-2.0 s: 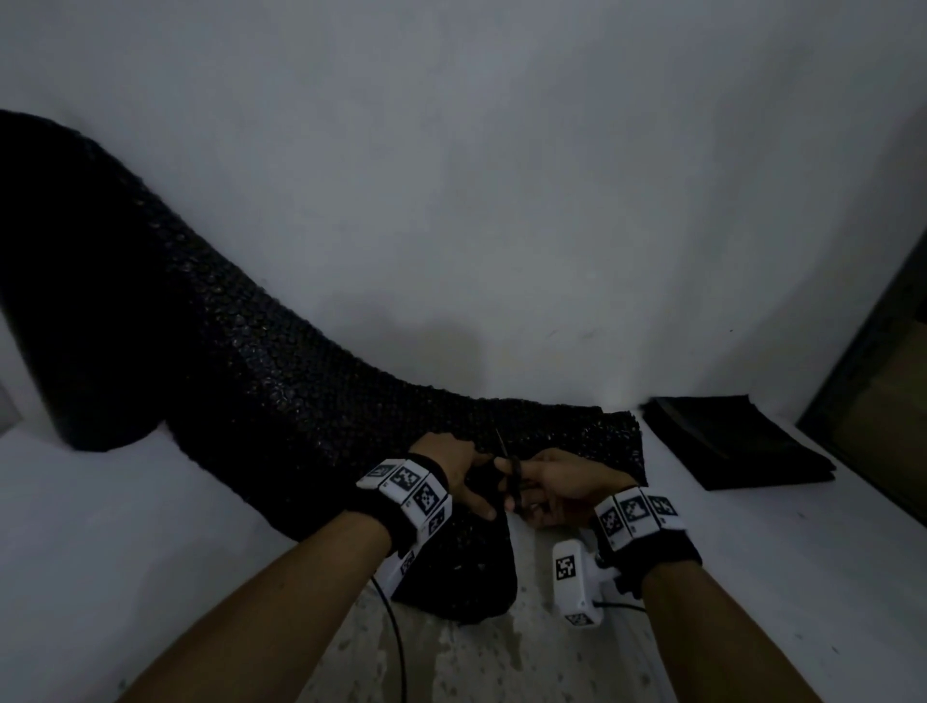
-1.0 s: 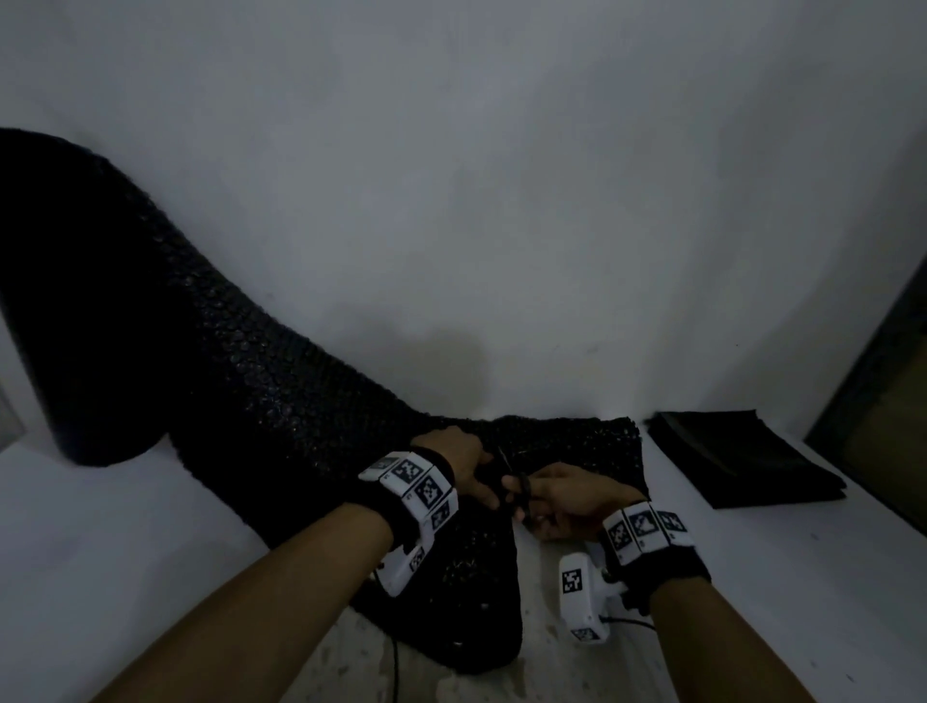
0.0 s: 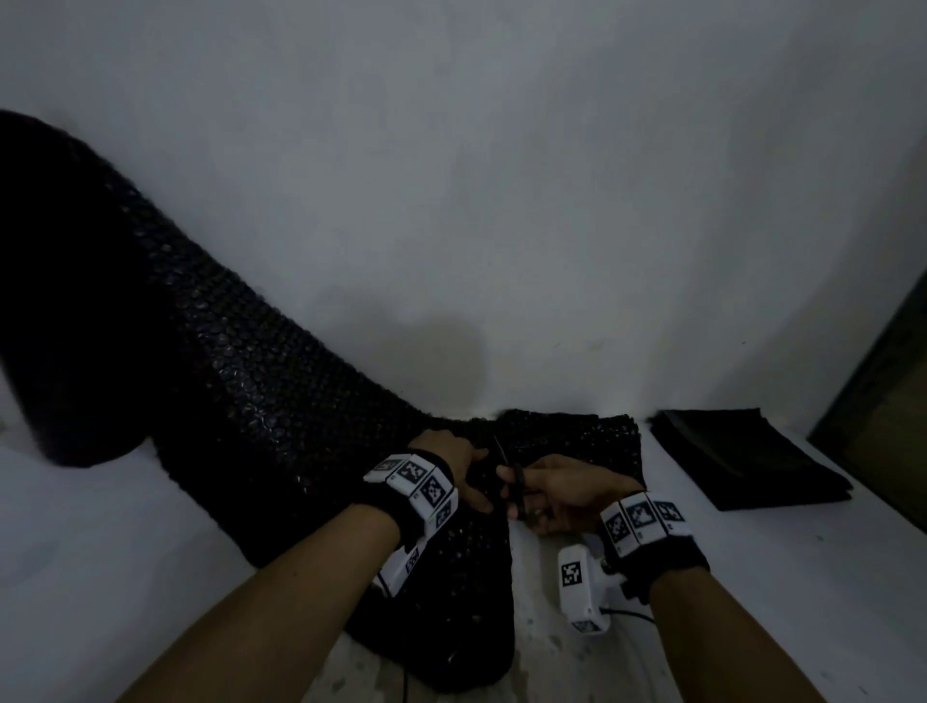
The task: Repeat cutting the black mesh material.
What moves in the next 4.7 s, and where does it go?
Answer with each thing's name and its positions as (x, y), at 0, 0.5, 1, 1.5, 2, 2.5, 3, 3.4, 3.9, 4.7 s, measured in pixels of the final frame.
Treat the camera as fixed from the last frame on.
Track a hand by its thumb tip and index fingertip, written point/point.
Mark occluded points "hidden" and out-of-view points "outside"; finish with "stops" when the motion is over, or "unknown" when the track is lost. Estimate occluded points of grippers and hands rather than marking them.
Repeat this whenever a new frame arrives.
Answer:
black mesh roll with unrolled sheet: (253, 406) (254, 405) (255, 404) (252, 403) (252, 401) (251, 402) (253, 401) (252, 401) (256, 402) (258, 437)
scissors with black and blue handles: (514, 478) (513, 478) (511, 470) (504, 462) (503, 455) (504, 455) (508, 450) (511, 450) (515, 467) (494, 498)
left hand: (492, 507)/(484, 445) (490, 510)/(472, 460) (494, 512)/(473, 460) (487, 510)/(467, 470) (485, 508)/(470, 466) (488, 511)/(473, 465) (490, 510)/(477, 460) (491, 511)/(478, 455) (491, 507)/(481, 449) (507, 473)/(510, 484)
right hand: (494, 470)/(503, 500) (495, 470)/(501, 504) (493, 460)/(501, 494) (482, 454)/(497, 487) (481, 444)/(493, 483) (487, 449)/(497, 480) (496, 448)/(503, 468) (496, 449)/(502, 470) (514, 466)/(511, 474) (526, 508)/(516, 500)

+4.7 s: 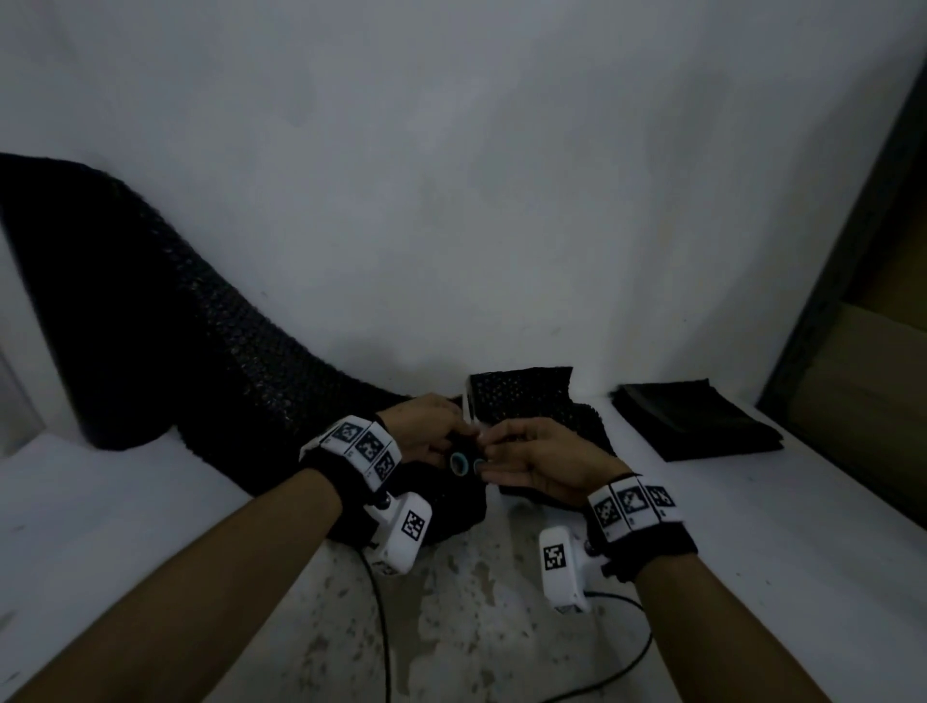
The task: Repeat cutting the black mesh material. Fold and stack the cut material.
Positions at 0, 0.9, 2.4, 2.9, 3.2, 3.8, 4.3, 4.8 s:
scissors with black and blue handles: (465, 449) (454, 502) hidden (431, 539) stops
cut piece of black mesh: (539, 410) (554, 438) (566, 478) (571, 476) (569, 476) (568, 475) (575, 480) (576, 478)
left hand: (475, 429)/(478, 438) (453, 506)/(437, 496) (529, 465)/(529, 462) (541, 462)/(520, 460) (529, 455)/(518, 459) (524, 451)/(519, 454) (575, 497)/(561, 445) (566, 498)/(563, 445)
right hand: (489, 452)/(481, 447) (556, 534)/(558, 494) (636, 488)/(636, 494) (633, 466)/(634, 457) (628, 459)/(651, 466) (640, 458)/(647, 464) (628, 464)/(646, 474) (612, 516)/(616, 490)

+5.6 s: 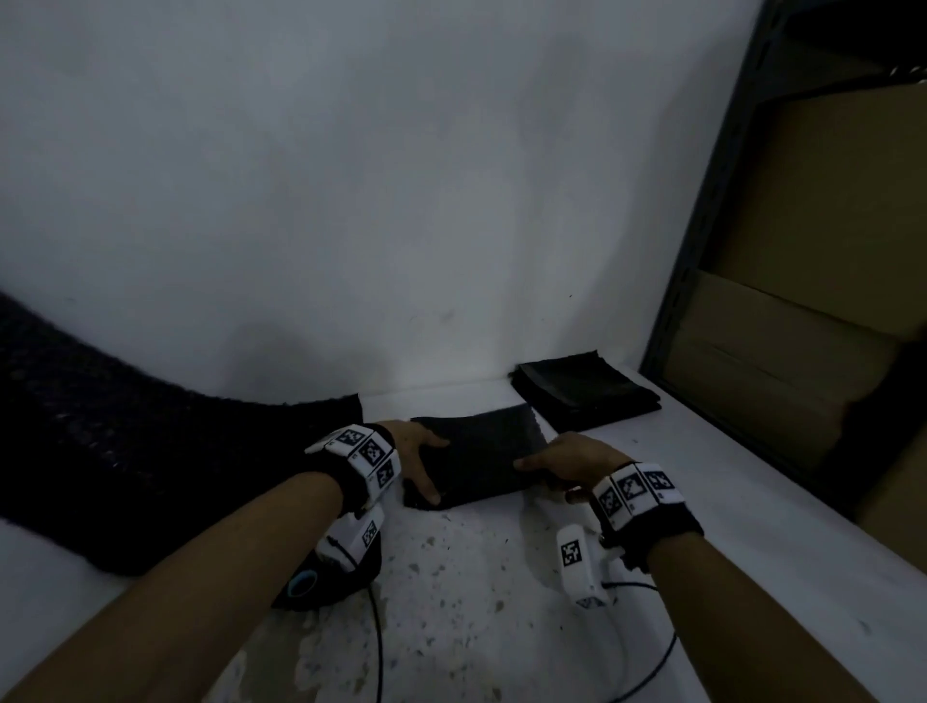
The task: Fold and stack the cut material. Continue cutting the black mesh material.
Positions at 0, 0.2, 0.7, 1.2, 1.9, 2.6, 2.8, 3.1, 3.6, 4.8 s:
cut piece of black mesh: (479, 455) (489, 431) (583, 363) (585, 370) (584, 382) (577, 382) (573, 380) (571, 389) (574, 392) (582, 387)
left hand: (440, 498)/(445, 436) (454, 467)/(423, 437) (541, 392)/(530, 402) (556, 377)/(541, 374) (570, 391)/(543, 379) (591, 414)/(573, 382) (592, 417)/(574, 383) (592, 416)/(574, 383) (577, 414)/(557, 368) (374, 421)/(358, 424)
right hand: (516, 464)/(535, 469) (528, 430)/(519, 417) (615, 358)/(604, 347) (624, 372)/(630, 372) (644, 386)/(638, 392) (597, 396)/(627, 379) (586, 387)/(587, 360) (571, 382)/(579, 363) (573, 382)/(582, 366) (421, 443)/(429, 451)

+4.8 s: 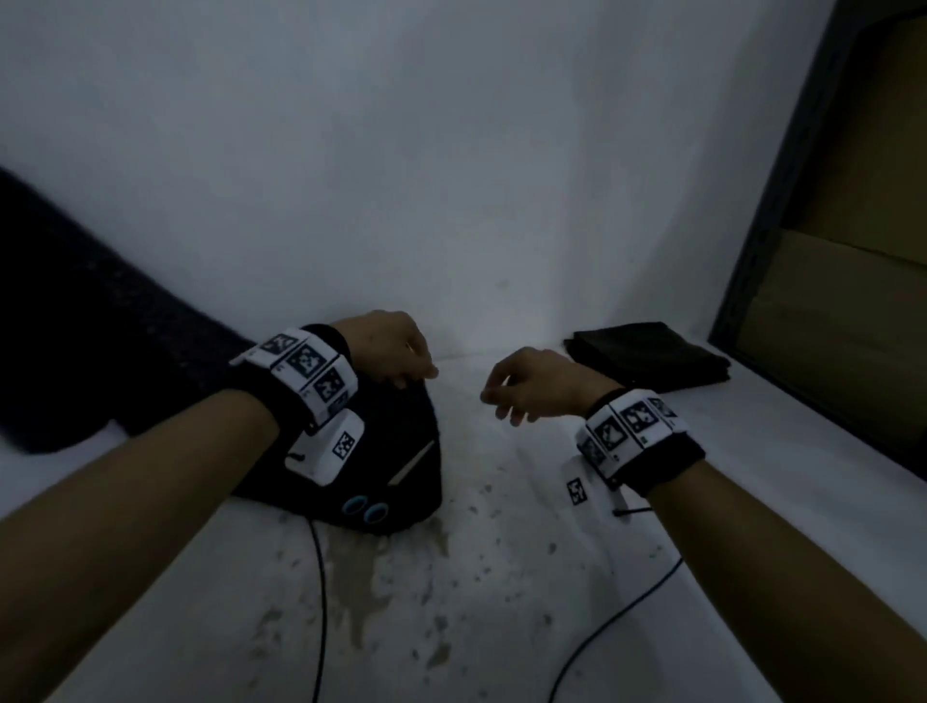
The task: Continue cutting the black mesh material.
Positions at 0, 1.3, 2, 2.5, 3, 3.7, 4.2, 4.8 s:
black mesh roll with unrolled sheet: (130, 341) (194, 318) (212, 325) (194, 336) (203, 345) (205, 364) (210, 365) (197, 372)
scissors with black and blue handles: (388, 488) (484, 477) (468, 383) hidden hidden hidden hidden (500, 418)
left hand: (436, 374)/(421, 378) (370, 474)/(392, 444) (370, 461)/(384, 439) (367, 491)/(385, 459) (393, 465)/(395, 418) (407, 488)/(398, 424) (418, 487)/(428, 439) (419, 497)/(424, 450)
right hand: (479, 396)/(487, 404) (464, 454)/(493, 468) (459, 422)/(466, 417) (446, 445)/(465, 403) (462, 455)/(477, 408) (460, 445)/(471, 398) (475, 458)/(478, 401) (487, 411)/(493, 428)

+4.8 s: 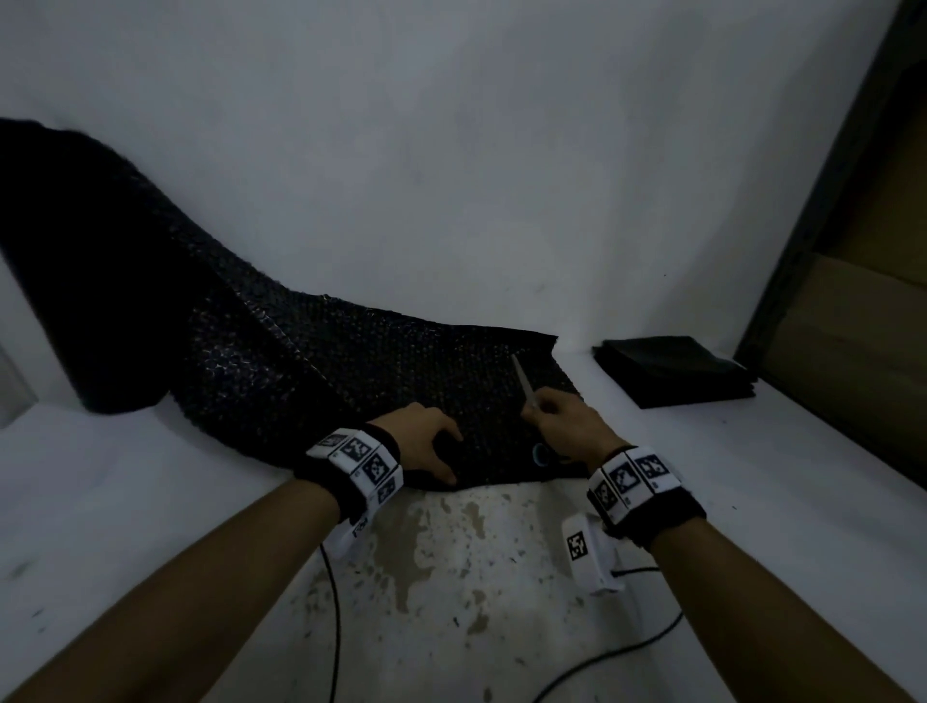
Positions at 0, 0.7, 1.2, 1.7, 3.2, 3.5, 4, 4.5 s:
scissors with black and blue handles: (536, 413) (526, 476) (517, 495) (487, 506) (482, 494) stops
left hand: (456, 481)/(460, 440) (463, 489)/(457, 474) (457, 495)/(449, 489) (454, 473)/(449, 478) stops
right hand: (525, 406)/(529, 422) (530, 493)/(514, 492) (515, 492)/(498, 523) (483, 492)/(469, 536) (478, 493)/(464, 527) stops

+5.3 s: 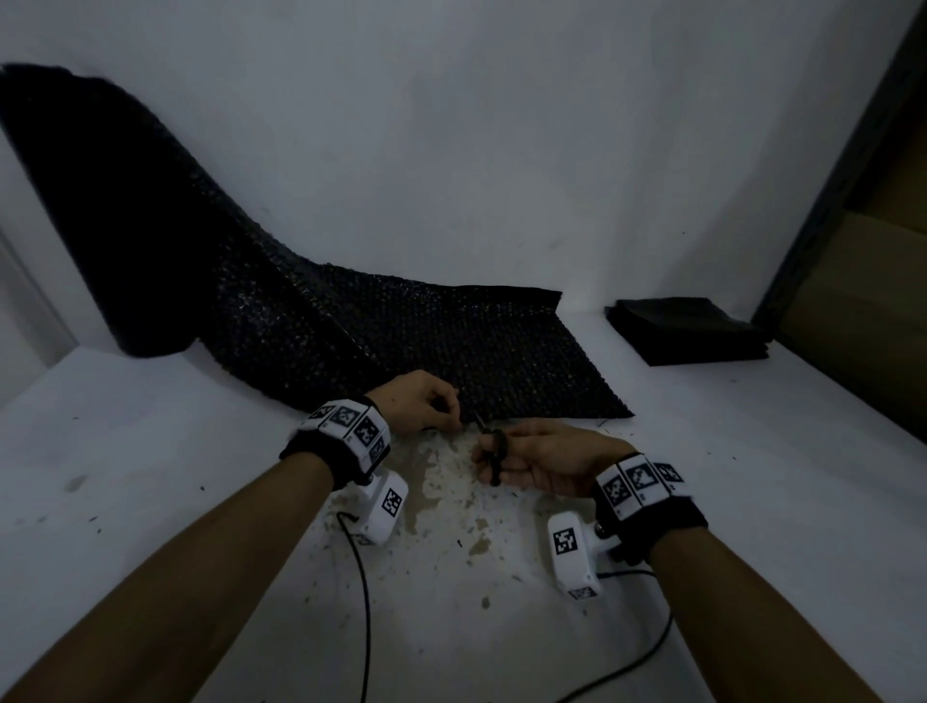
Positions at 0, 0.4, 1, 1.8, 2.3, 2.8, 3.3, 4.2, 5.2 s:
scissors with black and blue handles: (490, 438) (486, 427) (482, 420) (476, 406) (478, 406) (480, 410) (469, 399) (469, 397) (458, 378)
left hand: (458, 425)/(453, 427) (459, 425)/(456, 423) (456, 417)/(453, 416) (456, 407)/(446, 410) (455, 408)/(448, 409) (453, 422)/(439, 369) (451, 423)/(440, 372) (450, 411)/(437, 385) (437, 409)/(434, 363)
right hand: (484, 436)/(470, 449) (480, 419)/(468, 447) (475, 417)/(464, 438) (463, 396)/(461, 429) (469, 405)/(466, 425) (470, 406)/(469, 436) (457, 392)/(456, 424) (455, 393)/(457, 420) (446, 373)/(447, 406)

